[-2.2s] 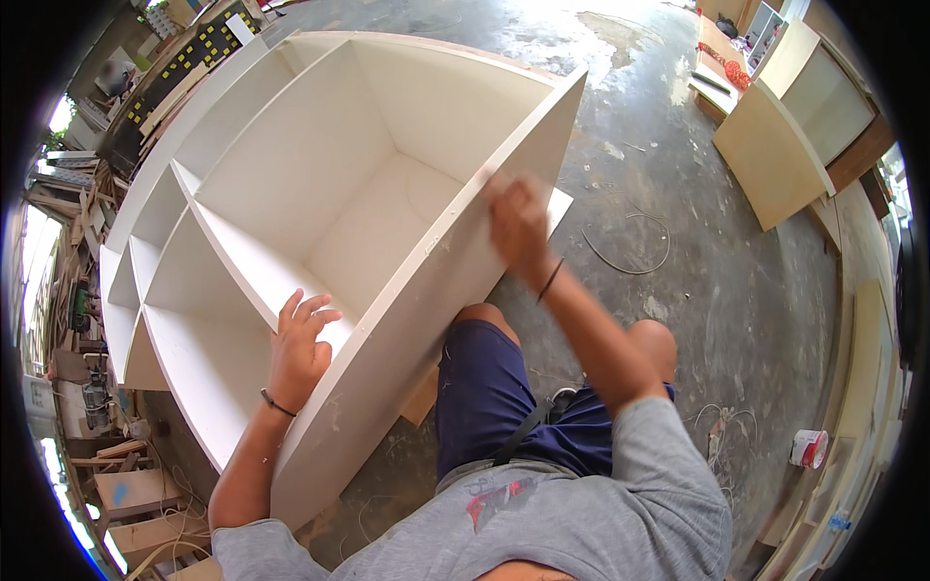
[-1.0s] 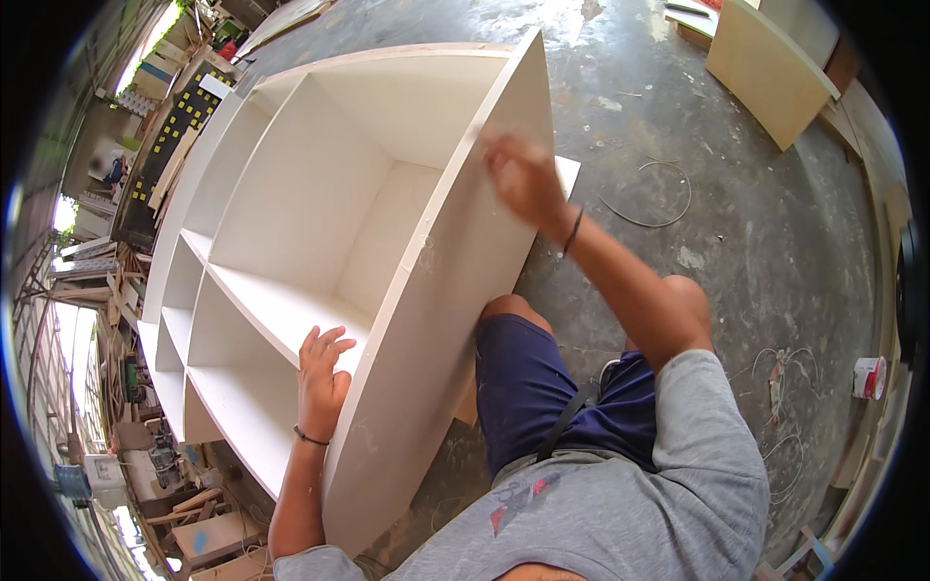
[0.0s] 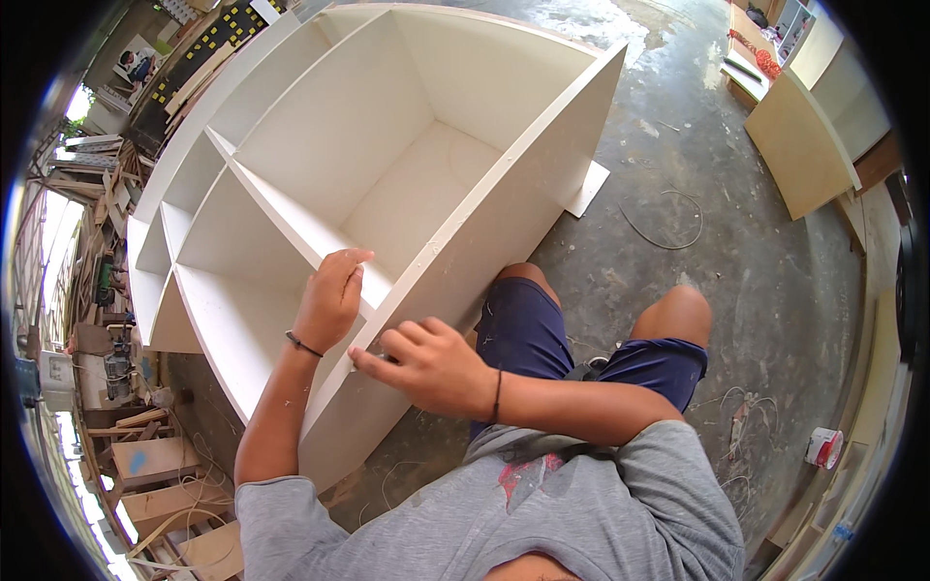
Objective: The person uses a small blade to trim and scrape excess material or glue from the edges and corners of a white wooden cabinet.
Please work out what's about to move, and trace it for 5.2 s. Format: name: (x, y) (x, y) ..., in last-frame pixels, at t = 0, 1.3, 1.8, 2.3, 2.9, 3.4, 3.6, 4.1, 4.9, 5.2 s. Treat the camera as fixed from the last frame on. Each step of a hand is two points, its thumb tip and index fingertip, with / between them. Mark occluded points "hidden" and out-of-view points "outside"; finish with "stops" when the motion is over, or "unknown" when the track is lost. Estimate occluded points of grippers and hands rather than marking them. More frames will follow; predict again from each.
small metal blade: (369, 359) (475, 284) (603, 213) (670, 164) (615, 74) (456, 72) (442, 117) (481, 127) (247, 174) (286, 247)
left hand: (356, 270)/(368, 259) (352, 281)/(352, 280) (284, 195)/(270, 198) (261, 194)/(257, 206) (260, 219)/(255, 235) (284, 225)/(278, 238) (288, 219)/(277, 230) (266, 187)/(258, 198) (324, 302)/(354, 314) (315, 313)/(343, 327)
right hand: (413, 349)/(367, 332) (488, 296)/(463, 264) (587, 237)/(587, 205) (671, 166)/(662, 146) (621, 73)/(596, 62) (454, 77)/(446, 80) (442, 122)/(436, 124) (481, 140)/(474, 137) (259, 176)/(245, 177) (303, 230)/(286, 242)

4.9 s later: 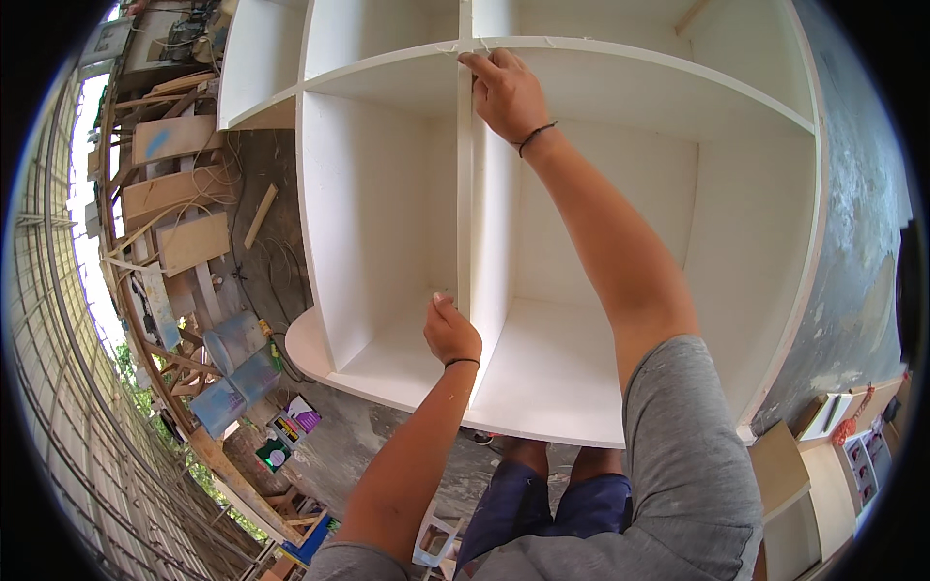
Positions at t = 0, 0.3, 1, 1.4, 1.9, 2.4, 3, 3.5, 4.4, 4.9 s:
small metal blade: (468, 61) (444, 250) (444, 99) (447, 142) (451, 115) (442, 150) (443, 179) (450, 264) (456, 344) (459, 381)
left hand: (438, 294)/(452, 303) (425, 296)/(436, 303) (430, 292)/(444, 299) (427, 321)/(452, 325) (429, 330)/(448, 333) (429, 330)/(446, 332) (394, 350)/(395, 348) (385, 362)/(389, 355) (392, 362)/(394, 355) (397, 362)/(396, 353)
right hand: (480, 79)/(461, 64) (473, 244)/(447, 246) (471, 122)/(443, 105) (471, 161)/(446, 149) (476, 131)/(447, 115) (473, 176)/(446, 160) (472, 195)/(442, 181) (475, 274)/(444, 266) (481, 89)/(462, 72) (494, 376)/(466, 367)

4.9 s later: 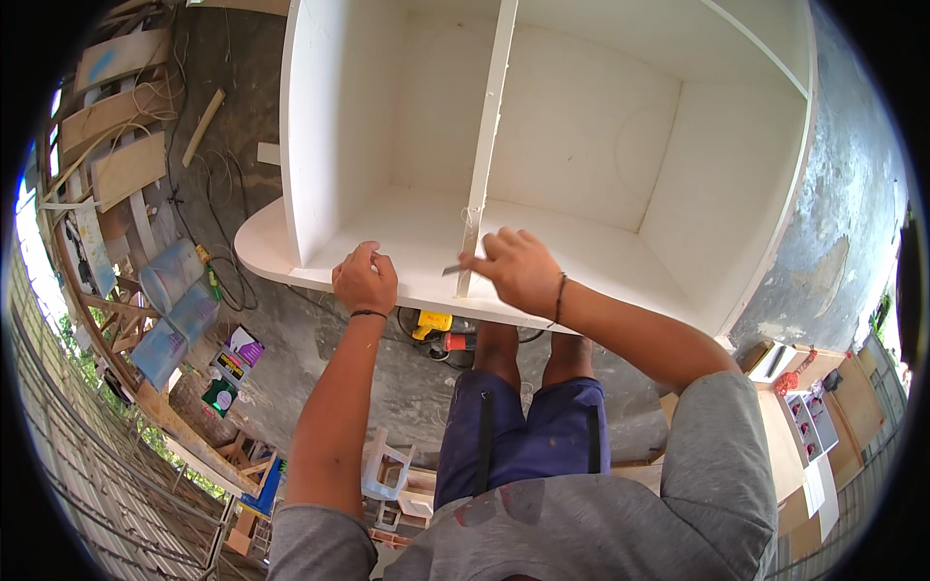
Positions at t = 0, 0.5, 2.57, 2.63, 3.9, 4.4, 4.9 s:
small metal blade: (458, 269) (631, 273) (464, 287) (475, 236) (450, 288) (640, 292) (652, 297)
left hand: (376, 254)/(374, 245) (483, 103)/(471, 67) (373, 243)/(370, 232) (373, 243)/(370, 232) (357, 241)/(354, 229) (455, 235)/(432, 214) (439, 246)/(420, 216)
right hand: (497, 263)/(467, 252) (634, 294)/(631, 278) (497, 260)/(461, 258) (503, 237)/(466, 231) (479, 277)/(452, 275) (644, 304)/(639, 287) (656, 306)/(657, 292)

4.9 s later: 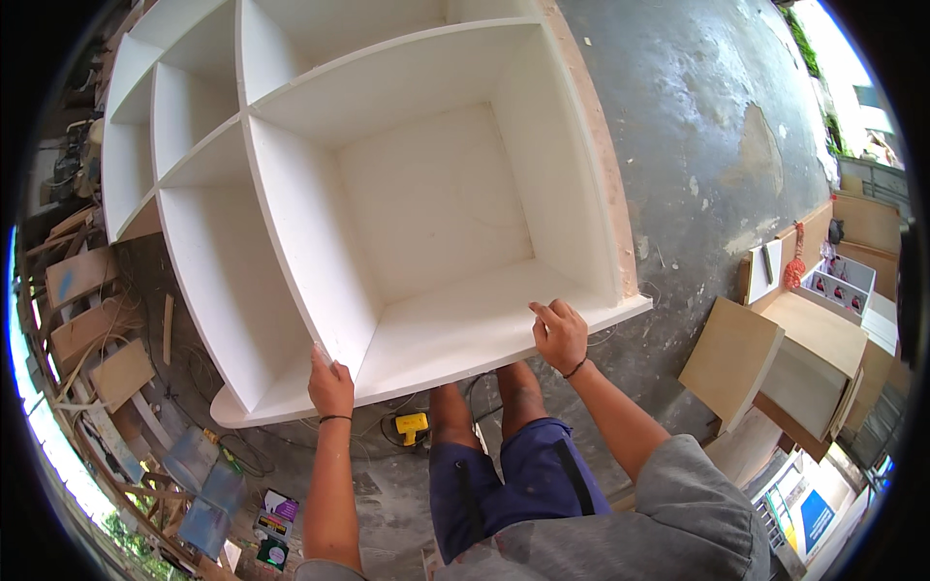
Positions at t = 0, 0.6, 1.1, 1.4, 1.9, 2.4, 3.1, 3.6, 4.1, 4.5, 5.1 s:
small metal blade: (533, 312) (528, 289) (365, 321) (314, 279) (314, 300) (322, 327) (326, 349) (349, 390) (458, 291) (587, 343) (583, 411)
left hand: (337, 361)/(315, 344) (345, 345)/(331, 346) (357, 363)/(340, 350) (309, 382)/(306, 380) (303, 391)/(300, 384) (298, 395)/(297, 388) (293, 400)/(293, 390) (295, 400)/(295, 392) (403, 406)/(391, 387) (516, 364)/(518, 345) (539, 349)/(548, 320)
right hand: (543, 318)/(534, 306) (527, 308)/(525, 293) (387, 325)/(370, 318) (337, 282)/(309, 283) (336, 302)/(313, 306) (343, 323)/(316, 328) (347, 344)/(324, 355) (357, 361)/(334, 374) (465, 302)/(448, 276) (577, 365)/(602, 336) (580, 427)/(584, 415)

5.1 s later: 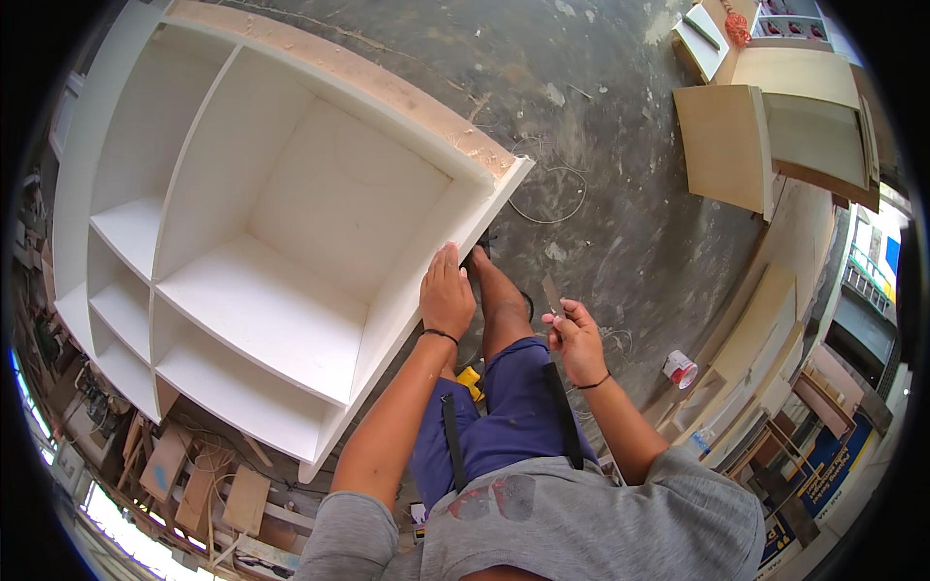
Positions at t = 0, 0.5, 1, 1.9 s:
small metal blade: (552, 301) (586, 270) (595, 220) (546, 180)
left hand: (465, 273)/(455, 243) (520, 218)/(507, 184) (519, 225)/(528, 203) (359, 90)/(337, 117)
right hand: (557, 318)/(556, 303) (611, 268)/(587, 270) (601, 234)/(595, 228) (563, 189)/(557, 182)

